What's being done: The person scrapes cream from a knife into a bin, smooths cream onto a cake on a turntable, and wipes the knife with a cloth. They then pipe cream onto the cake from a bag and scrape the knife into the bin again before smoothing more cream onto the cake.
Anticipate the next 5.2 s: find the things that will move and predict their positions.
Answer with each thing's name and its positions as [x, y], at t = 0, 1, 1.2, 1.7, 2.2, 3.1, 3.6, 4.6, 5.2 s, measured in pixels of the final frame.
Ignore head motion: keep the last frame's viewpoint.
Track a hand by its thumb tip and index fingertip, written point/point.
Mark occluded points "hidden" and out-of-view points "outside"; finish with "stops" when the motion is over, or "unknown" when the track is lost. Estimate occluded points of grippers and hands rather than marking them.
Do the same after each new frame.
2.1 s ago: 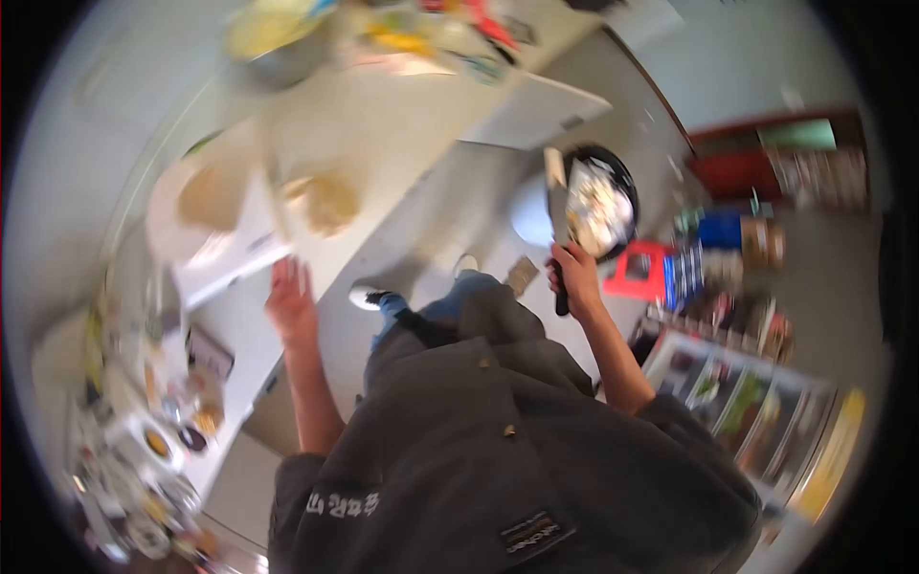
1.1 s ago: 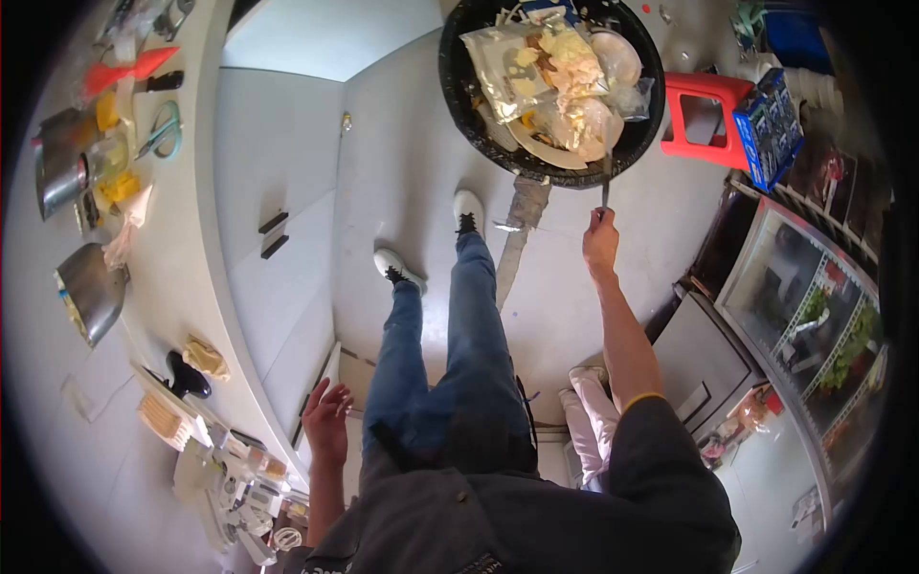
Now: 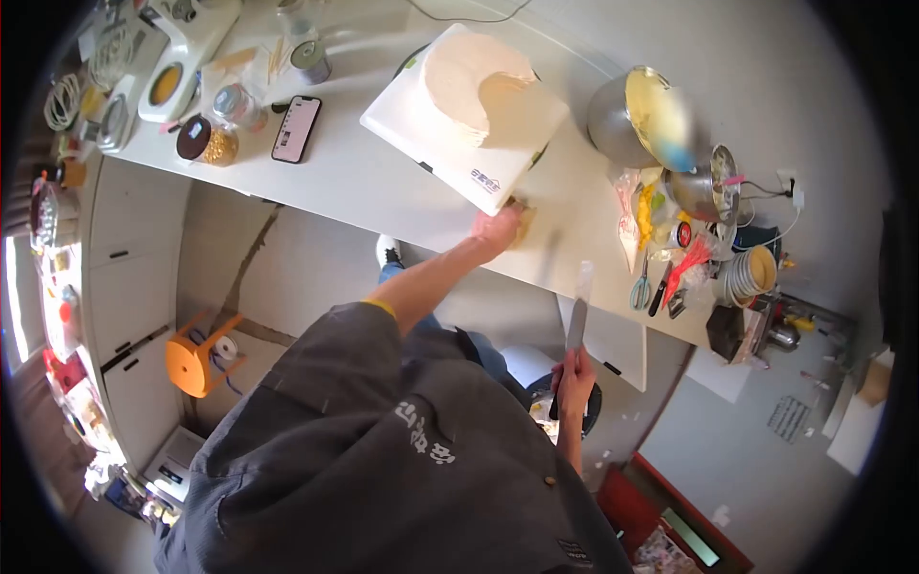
long palette knife with black handle: [576, 333] [585, 104] [535, 102] [505, 78] [535, 90] [518, 70] [509, 85] [522, 99] [520, 85]
frosted cake on square white board: [471, 103] [475, 109] [470, 109] [483, 124] [502, 132] stops
left hand: [516, 220]/[514, 209] [483, 215]/[474, 172] [467, 219]/[456, 168] [461, 216]/[453, 168] [473, 221]/[465, 176] [492, 245]/[500, 205] [488, 234]/[495, 190] stops
right hand: [571, 350]/[571, 338] [654, 125]/[615, 103] [583, 104]/[535, 103] [527, 82]/[505, 80] [570, 91]/[533, 93] [539, 70]/[517, 71] [529, 84]/[504, 90] [543, 105]/[537, 103] [539, 86]/[524, 86]

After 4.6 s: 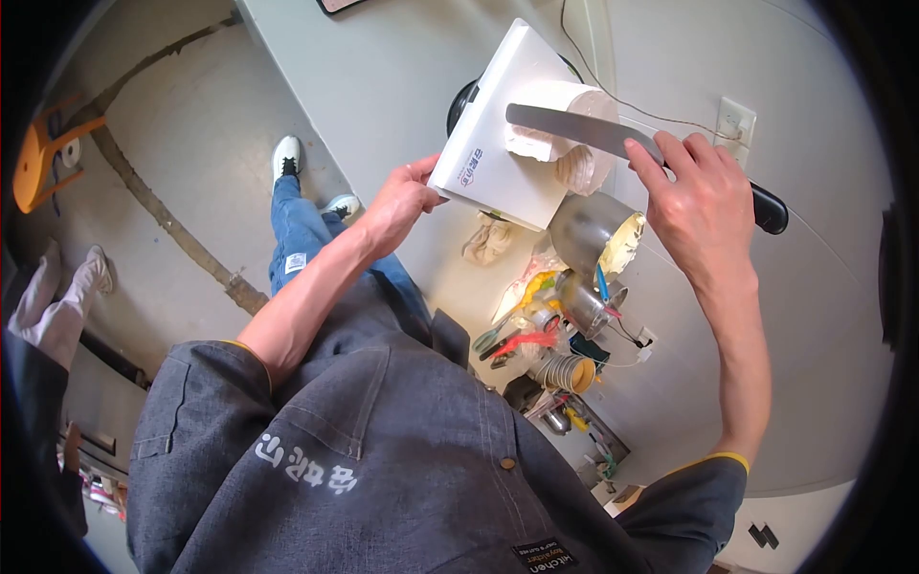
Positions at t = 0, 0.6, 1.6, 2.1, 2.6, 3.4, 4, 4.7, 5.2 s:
long palette knife with black handle: [643, 146] [641, 131] [636, 162] [635, 120] [641, 109] [629, 130] [620, 178] [638, 158] [637, 163]
left hand: [435, 206]/[462, 162] [432, 212]/[458, 168] [433, 209]/[460, 169] [430, 222]/[464, 193] [427, 223]/[459, 190] [425, 213]/[458, 170] [428, 204]/[459, 157] stops
right hand: [655, 170]/[655, 165] [657, 151]/[645, 135] [644, 179]/[639, 168] [653, 141]/[635, 121] [658, 128]/[650, 123] [643, 155]/[635, 145] [630, 204]/[612, 179] [654, 190]/[645, 173] [658, 189]/[640, 167]

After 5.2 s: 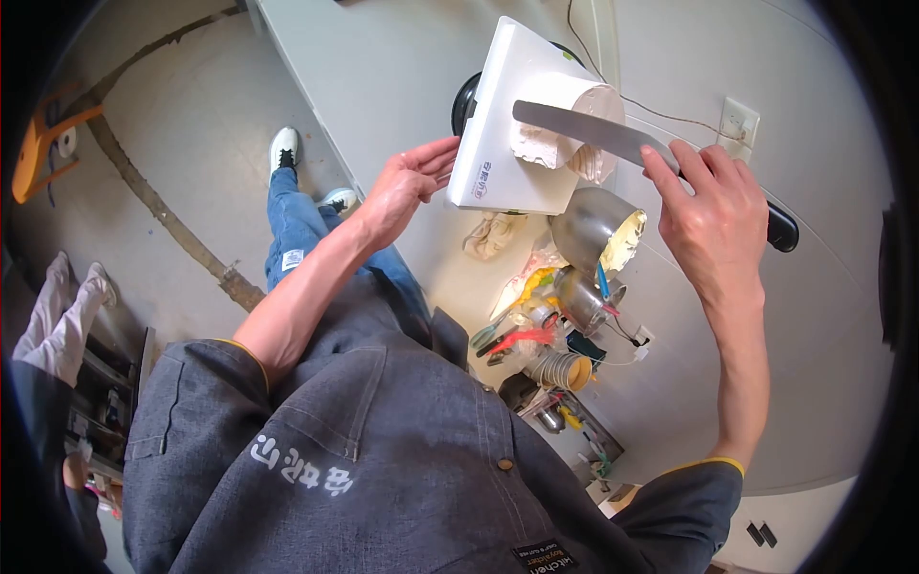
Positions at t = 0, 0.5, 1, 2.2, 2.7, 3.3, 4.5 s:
long palette knife with black handle: [655, 151] [645, 159] [660, 99] [647, 124] [658, 120] [638, 164] [647, 138]
frosted cake on square white board: [541, 122] [541, 122] [542, 123] [531, 130] [531, 138] stops
left hand: [431, 195]/[461, 140] [433, 195]/[460, 146] [437, 207]/[469, 169] [423, 198]/[462, 152] [431, 205]/[464, 162] [437, 202]/[466, 165] [447, 219]/[476, 190]
right hand: [675, 179]/[658, 155] [662, 186]/[640, 158] [679, 119]/[664, 104] [660, 144]/[654, 141] [672, 145]/[666, 137] [644, 185]/[640, 174] [662, 161]/[659, 160]

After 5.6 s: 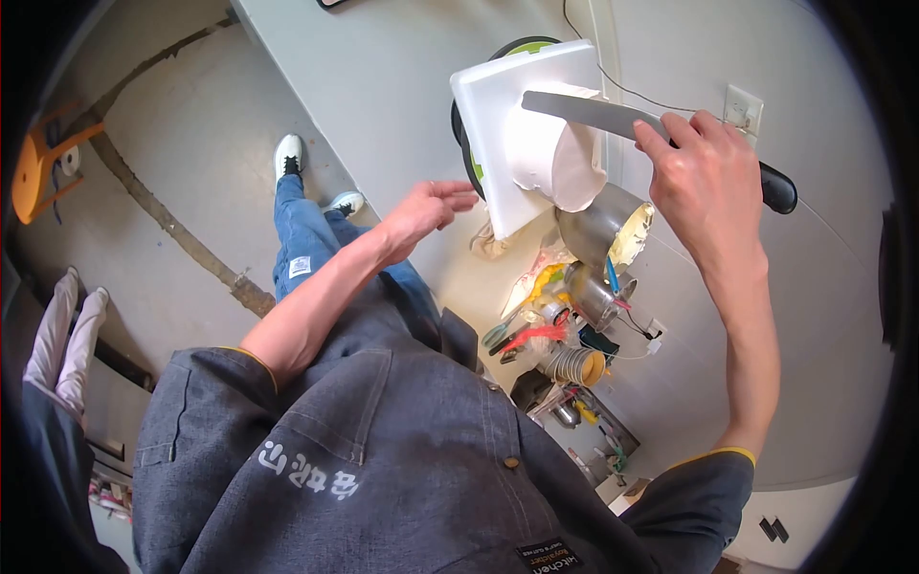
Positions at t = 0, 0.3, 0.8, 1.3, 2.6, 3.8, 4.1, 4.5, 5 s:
long palette knife with black handle: [658, 129] [667, 123] [662, 137] [639, 181] [649, 149] [637, 190] [653, 169] [638, 160] [651, 135]
black and green turntable: [480, 122] [480, 101] [474, 111] [473, 114] [471, 108] [478, 104] [484, 117] [472, 121] [477, 107]
left hand: [445, 225]/[472, 190] [437, 202]/[469, 158] [438, 206]/[466, 166] [440, 208]/[467, 165] [440, 206]/[469, 157] [443, 181]/[464, 136] [436, 185]/[462, 139] [437, 180]/[462, 137] [444, 210]/[469, 169]
right hand: [668, 148]/[665, 146] [679, 143]/[671, 134] [676, 161]/[670, 153] [639, 201]/[643, 196] [664, 172]/[651, 159] [644, 212]/[635, 196] [666, 203]/[656, 177] [649, 182]/[639, 163] [668, 160]/[653, 142]

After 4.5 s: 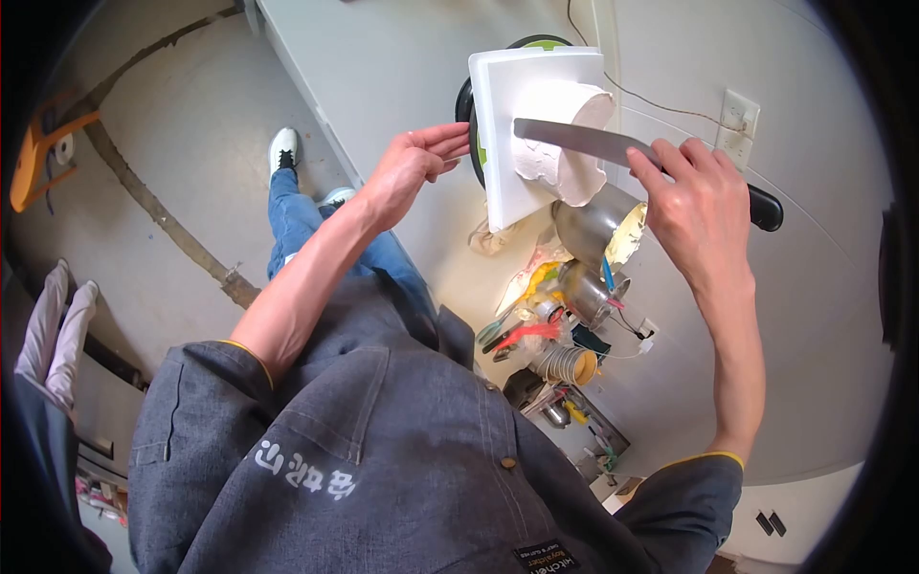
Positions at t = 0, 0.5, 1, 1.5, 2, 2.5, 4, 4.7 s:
long palette knife with black handle: [646, 154] [658, 131] [646, 163] [639, 181] [653, 166] [666, 127] [650, 153] [650, 155]
left hand: [441, 170]/[466, 128] [446, 201]/[472, 161] [450, 201]/[482, 164] [440, 197]/[470, 147] [441, 179]/[475, 142] [446, 182]/[474, 145] [443, 177]/[471, 138] [452, 197]/[482, 164]
right hand: [656, 176]/[647, 157] [674, 156]/[659, 137] [661, 186]/[654, 178] [653, 205]/[632, 180] [676, 192]/[668, 185] [677, 150]/[673, 145] [659, 176]/[651, 157] [663, 176]/[655, 166]

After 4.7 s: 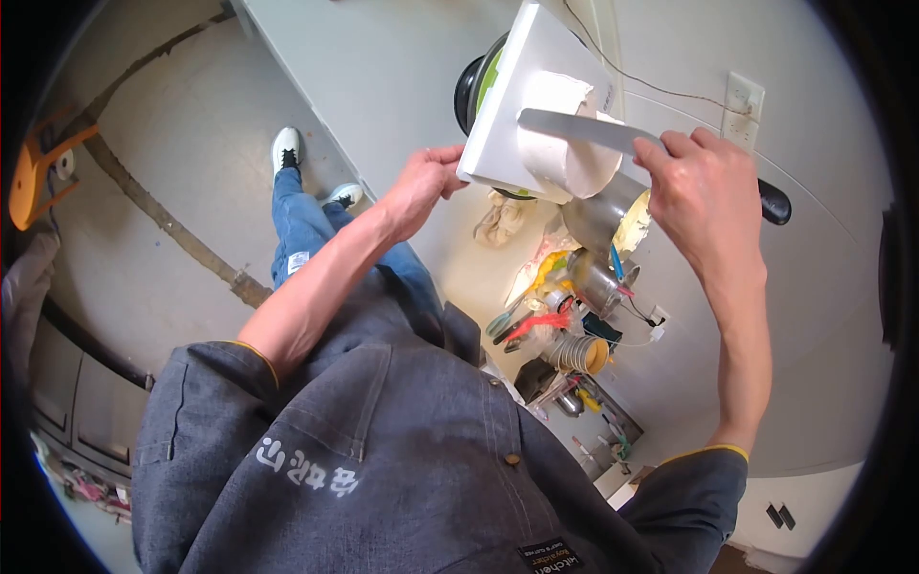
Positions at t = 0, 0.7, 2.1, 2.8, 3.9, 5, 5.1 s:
long palette knife with black handle: [653, 145] [643, 175] [659, 132] [660, 127] [649, 158] [678, 115] [702, 112]
black and green turntable: [478, 93] [474, 89] [483, 85] [479, 89] [499, 78] [480, 86] [481, 81]
left hand: [451, 194]/[482, 158] [439, 173]/[468, 124] [447, 196]/[474, 152] [455, 194]/[483, 161] [442, 194]/[478, 148] [438, 178]/[467, 127] [438, 180]/[468, 133]
right hand: [667, 167]/[659, 157] [651, 203]/[633, 179] [674, 160]/[660, 138] [677, 154]/[665, 139] [658, 183]/[653, 173] [723, 170]/[716, 145] [740, 180]/[735, 157]

